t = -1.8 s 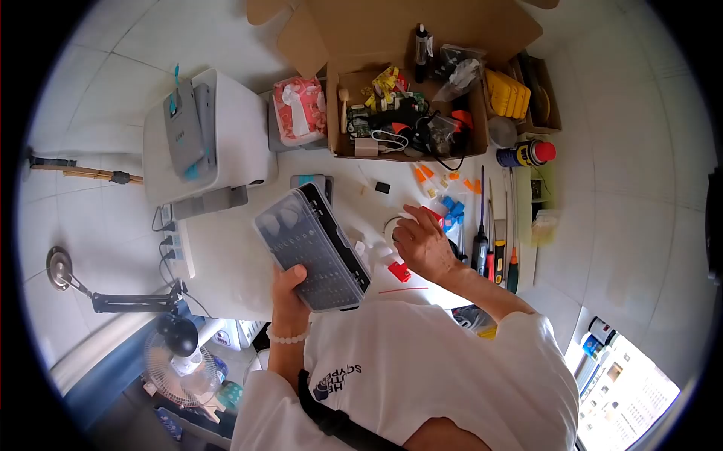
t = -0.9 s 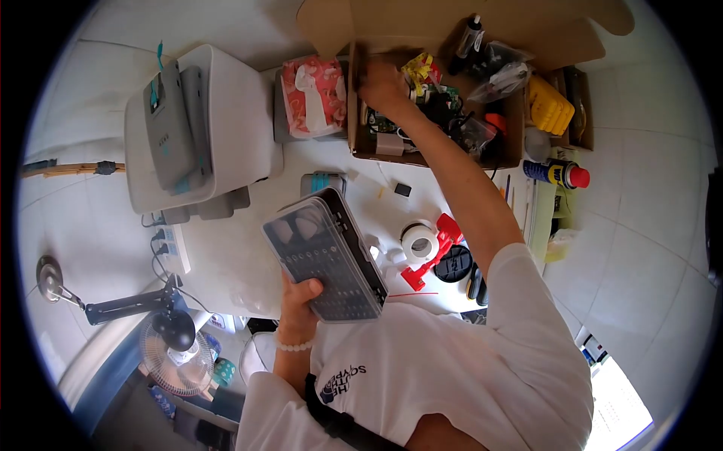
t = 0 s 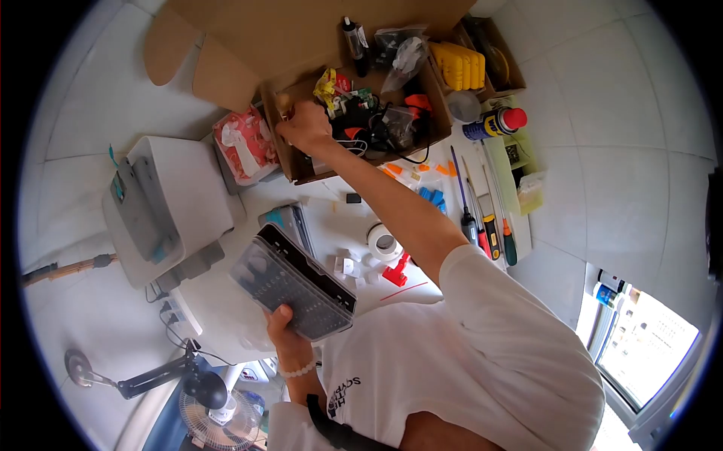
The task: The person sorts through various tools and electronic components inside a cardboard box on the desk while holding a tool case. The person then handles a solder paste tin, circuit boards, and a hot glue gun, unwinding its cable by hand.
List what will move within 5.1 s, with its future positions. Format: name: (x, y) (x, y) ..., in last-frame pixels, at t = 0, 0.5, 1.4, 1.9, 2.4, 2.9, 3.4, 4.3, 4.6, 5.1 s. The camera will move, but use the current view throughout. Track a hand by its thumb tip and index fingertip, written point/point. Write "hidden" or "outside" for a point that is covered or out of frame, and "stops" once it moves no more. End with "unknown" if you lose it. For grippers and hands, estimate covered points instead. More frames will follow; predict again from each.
clear-lidded screwdriver bit case: (294, 283) (305, 287) (318, 302) (309, 294) (284, 279) (274, 277) (272, 278) (294, 318) (300, 326) (303, 321)
small wooden brush: (284, 108) (389, 194) (483, 178) hidden hidden hidden hidden (478, 185) stops
yellow measuring tape: (328, 88) (328, 88) (328, 88) (328, 88) (328, 88) (317, 112) (368, 125) (528, 295) (571, 329) (445, 199)
left hand: (285, 307)/(281, 276) (289, 312)/(294, 280) (313, 328)/(299, 289) (308, 317)/(301, 278) (279, 302)/(278, 267) (272, 298)/(273, 266) (271, 298)/(271, 265) (292, 344)/(287, 301) (297, 351)/(288, 310) (300, 346)/(287, 302)
right hand: (284, 128)/(294, 124) (395, 212)/(394, 203) (482, 186)/(484, 185) (463, 169)/(464, 162) (328, 98)/(314, 86) (326, 109)/(316, 105) (363, 129)/(353, 122) (615, 279)/(603, 256) (666, 327)/(655, 311) (456, 190)/(453, 176)

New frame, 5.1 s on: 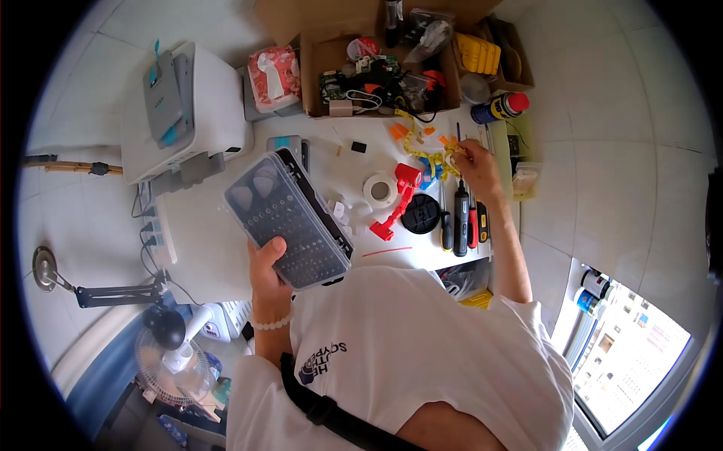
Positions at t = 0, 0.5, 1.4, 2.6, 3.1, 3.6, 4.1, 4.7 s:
clear-lidded screwdriver bit case: (288, 220) (293, 201) (288, 205) (292, 200) (289, 191) (283, 188) (288, 197) (280, 184)
yellow measuring tape: (445, 157) (460, 150) (456, 144) (459, 154) (444, 163) stops
left hand: (279, 239)/(277, 203) (283, 218)/(286, 190) (266, 225)/(285, 197) (268, 216)/(284, 194) (271, 204)/(287, 184) (246, 192)/(278, 178) (239, 199)/(291, 183) (260, 192)/(281, 174)
right hand: (456, 151)/(456, 139) (410, 121)/(408, 111) (414, 119)/(407, 110) (478, 152)/(472, 152) (394, 77)/(394, 64) (351, 62)/(352, 46) (347, 65)/(353, 41) (357, 65)/(347, 43)

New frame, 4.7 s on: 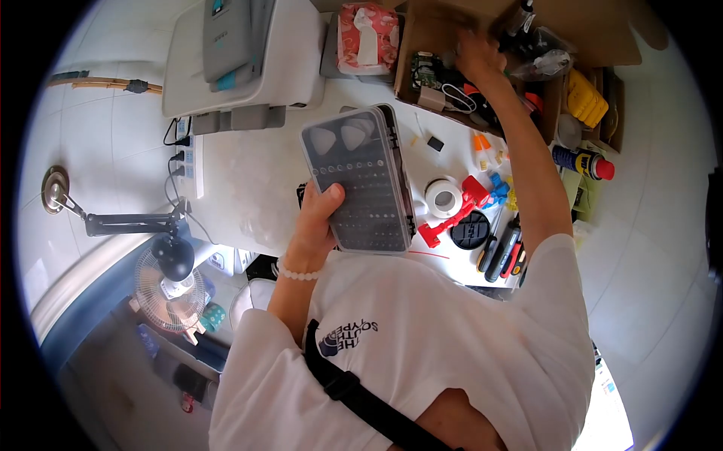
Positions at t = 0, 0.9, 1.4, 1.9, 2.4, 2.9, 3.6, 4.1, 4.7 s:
clear-lidded screwdriver bit case: (357, 179) (356, 170) (351, 170) (346, 172) (353, 171) (352, 172) (344, 162) (346, 163) (352, 161)
green circuit board: (425, 70) (425, 70) (426, 72) (435, 72) (484, 107) (485, 106) hidden hidden (499, 102)
black adhesive tube: (520, 24) (520, 24) (520, 24) (520, 24) (520, 24) (520, 24) (520, 24) (520, 24) (488, 18)
left hand: (334, 188)/(357, 164) (336, 179)/(350, 156) (333, 179)/(346, 156) (328, 182)/(341, 156) (334, 180)/(348, 156) (330, 181)/(344, 157) (324, 168)/(335, 148) (328, 168)/(341, 148) (334, 166)/(342, 145)
right hand: (462, 57)/(458, 30) (426, 67)/(423, 53) (420, 57)/(421, 51) (452, 70)/(449, 64) (500, 108)/(503, 104) (515, 99)/(520, 97) (433, 64)/(429, 62) (439, 65)/(434, 63) (461, 31)/(466, 5)

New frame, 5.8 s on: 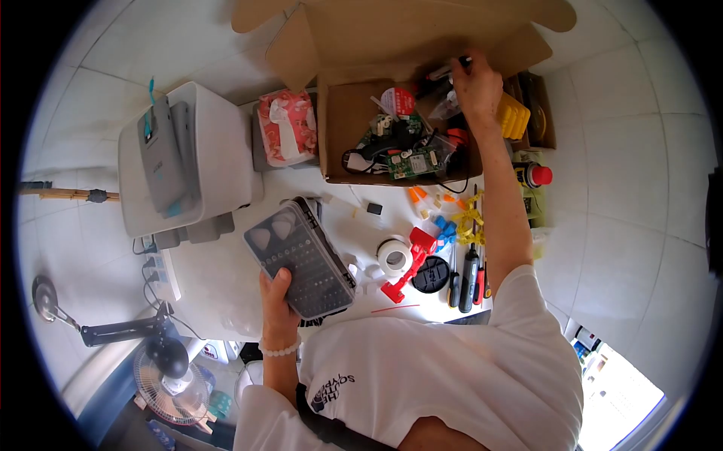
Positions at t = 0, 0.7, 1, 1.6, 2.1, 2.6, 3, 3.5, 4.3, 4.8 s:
clear-lidded screwdriver bit case: (299, 259) (306, 252) (309, 246) (300, 241) (301, 194) (304, 149) (346, 99) (362, 99) (335, 105) (303, 198)
round red-labelled solder paste tin: (398, 101) (398, 101) (394, 103) hidden hidden hidden hidden hidden hidden (410, 110)
left hand: (283, 270)/(288, 243) (291, 260)/(296, 237) (293, 254)/(300, 230) (284, 249)/(293, 226) (284, 195)/(293, 179) (294, 142)/(291, 134) (346, 83)/(339, 87) (364, 86)/(356, 86) (327, 88)/(330, 94) (280, 192)/(297, 172)
right hand: (456, 61)/(466, 50) (450, 64)/(460, 65) (394, 85)/(398, 79) (379, 108)/(382, 100) (381, 110)/(383, 100) (381, 114)/(378, 109) (375, 118)/(375, 104) (388, 121)/(390, 111) (380, 118)/(385, 101) (443, 153)/(435, 139)

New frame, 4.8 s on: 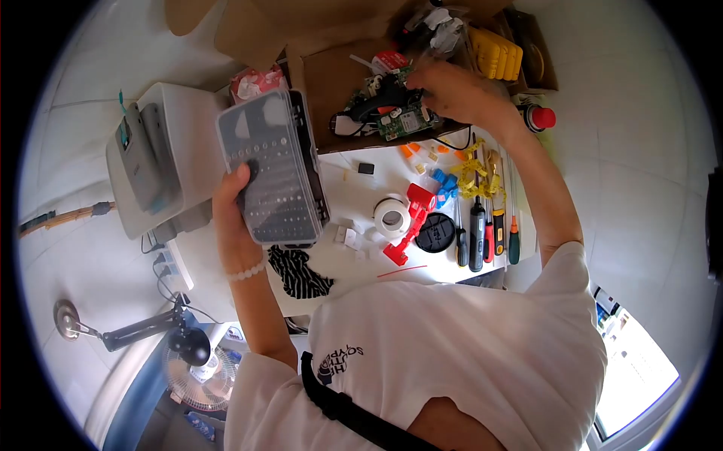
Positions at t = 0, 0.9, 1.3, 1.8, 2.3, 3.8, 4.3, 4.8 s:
clear-lidded screwdriver bit case: (271, 168) (267, 289) (251, 286) (245, 277) (244, 268) (241, 285) (242, 302) (248, 307)
green circuit board: (408, 121) (397, 119) (359, 188) (339, 197) (333, 196) (342, 199) stops
black hot glue gun: (385, 97) (385, 97) (385, 97) (385, 97) (385, 97) (413, 68) (522, 124) (535, 217)
left hand: (243, 167)/(264, 144) (242, 303)/(250, 270) (229, 301)/(234, 272) (225, 293)/(224, 265) (223, 282)/(225, 255) (221, 302)/(221, 269) (222, 322)/(221, 289) (224, 326)/(223, 296)
right hand: (427, 101)/(415, 87) (419, 129)/(408, 104) (382, 202)/(368, 177) (358, 205)/(348, 188) (352, 204)/(350, 192) (440, 85)/(441, 72) (543, 146)/(523, 130) (551, 236)/(531, 202)

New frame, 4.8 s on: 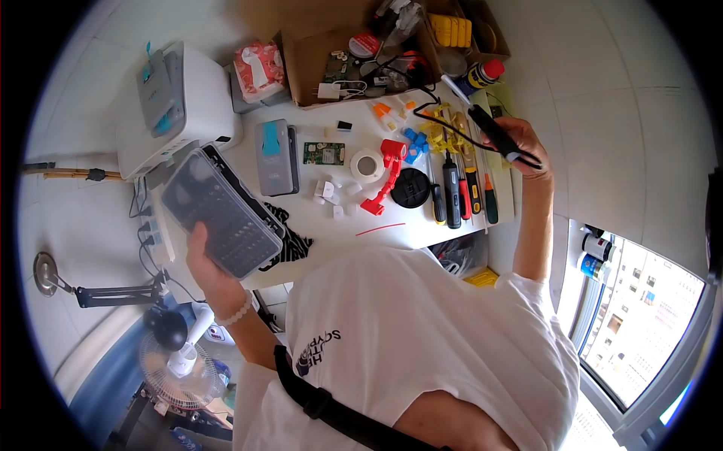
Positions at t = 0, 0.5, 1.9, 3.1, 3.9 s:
clear-lidded screwdriver bit case: (223, 212) (229, 205) (236, 169) (230, 176) (235, 178)
green circuit board: (337, 65) (337, 65) (337, 65) (327, 54) (313, 149)
black hot glue gun: (493, 130) (453, 172) (447, 158) stops
left hand: (195, 224)/(202, 202) (203, 215)/(211, 193) (214, 175)/(222, 160) (209, 181)/(215, 168) (214, 181)/(222, 169)
right hand: (510, 141)/(488, 123) (467, 181)/(461, 159) (373, 56)/(363, 34) (353, 54)/(340, 38) (331, 160)/(329, 151)

